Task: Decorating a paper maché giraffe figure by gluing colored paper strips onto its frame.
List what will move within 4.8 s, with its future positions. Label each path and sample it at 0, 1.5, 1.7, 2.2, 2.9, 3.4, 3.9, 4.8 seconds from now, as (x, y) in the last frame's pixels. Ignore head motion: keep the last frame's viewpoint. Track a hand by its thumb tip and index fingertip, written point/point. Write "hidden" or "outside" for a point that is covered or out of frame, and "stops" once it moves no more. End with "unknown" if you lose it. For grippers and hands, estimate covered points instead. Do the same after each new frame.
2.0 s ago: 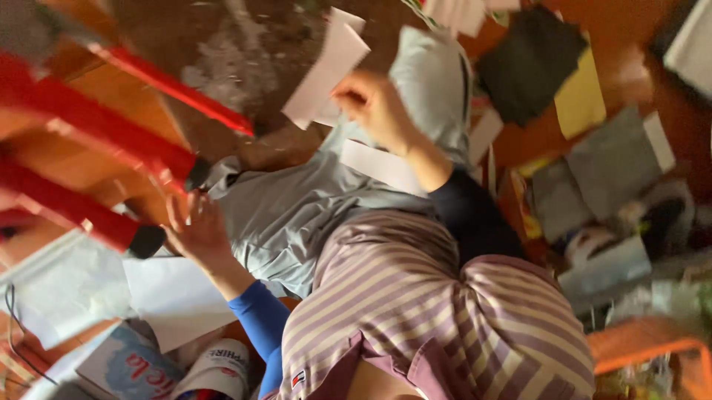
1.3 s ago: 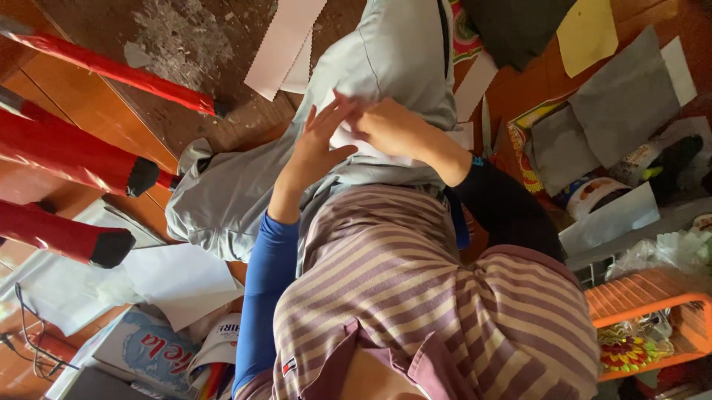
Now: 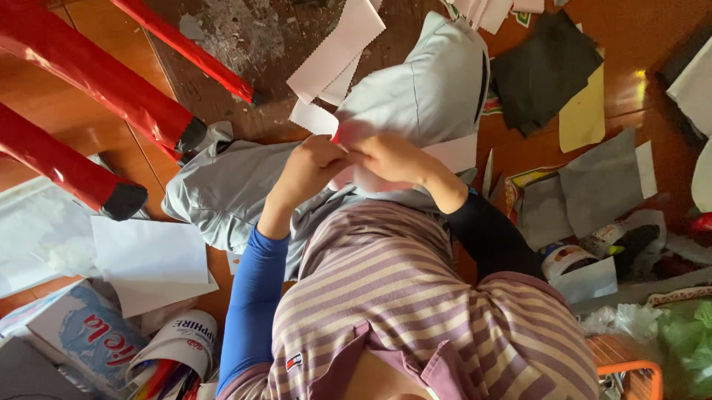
red paper strip with pale back and zigzag edge: (337, 136) (292, 34) (285, 44) (291, 42) (280, 33) (280, 40) (284, 41) (265, 25)
thin glue brush: hidden outside outside outside (289, 1) (304, 75) outside (331, 79)
left hand: (347, 164)/(344, 159) (301, 92)/(298, 83) (299, 98)/(296, 92) (294, 94)/(291, 93) (304, 99)/(307, 92) (305, 106)/(309, 102) (310, 111)/(314, 101) (268, 54)/(278, 39)
right hand: (350, 161)/(354, 158) outside outside outside (326, 17)/(317, 3) (349, 97)/(336, 80) outside (383, 106)/(374, 97)

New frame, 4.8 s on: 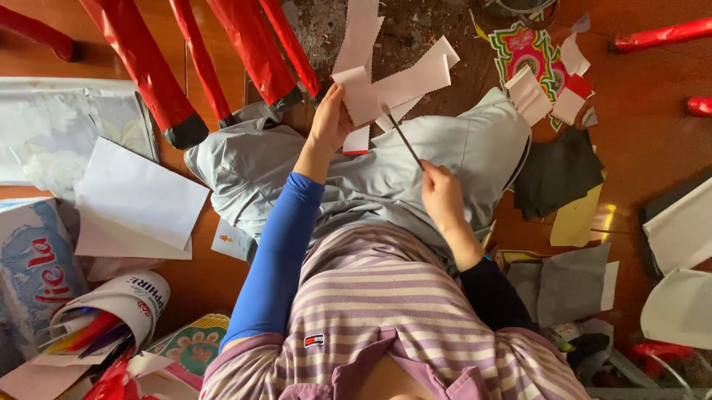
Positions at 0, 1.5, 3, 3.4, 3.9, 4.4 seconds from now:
red paper strip with pale back and zigzag edge: (356, 67) (357, 83) outside outside outside outside
thin glue brush: (404, 138) outside stops
left hand: (341, 87)/(353, 77) (338, 82)/(355, 65) outside outside outside outside
right hand: (426, 171)/(421, 161) (391, 102)/(383, 84) outside outside outside outside

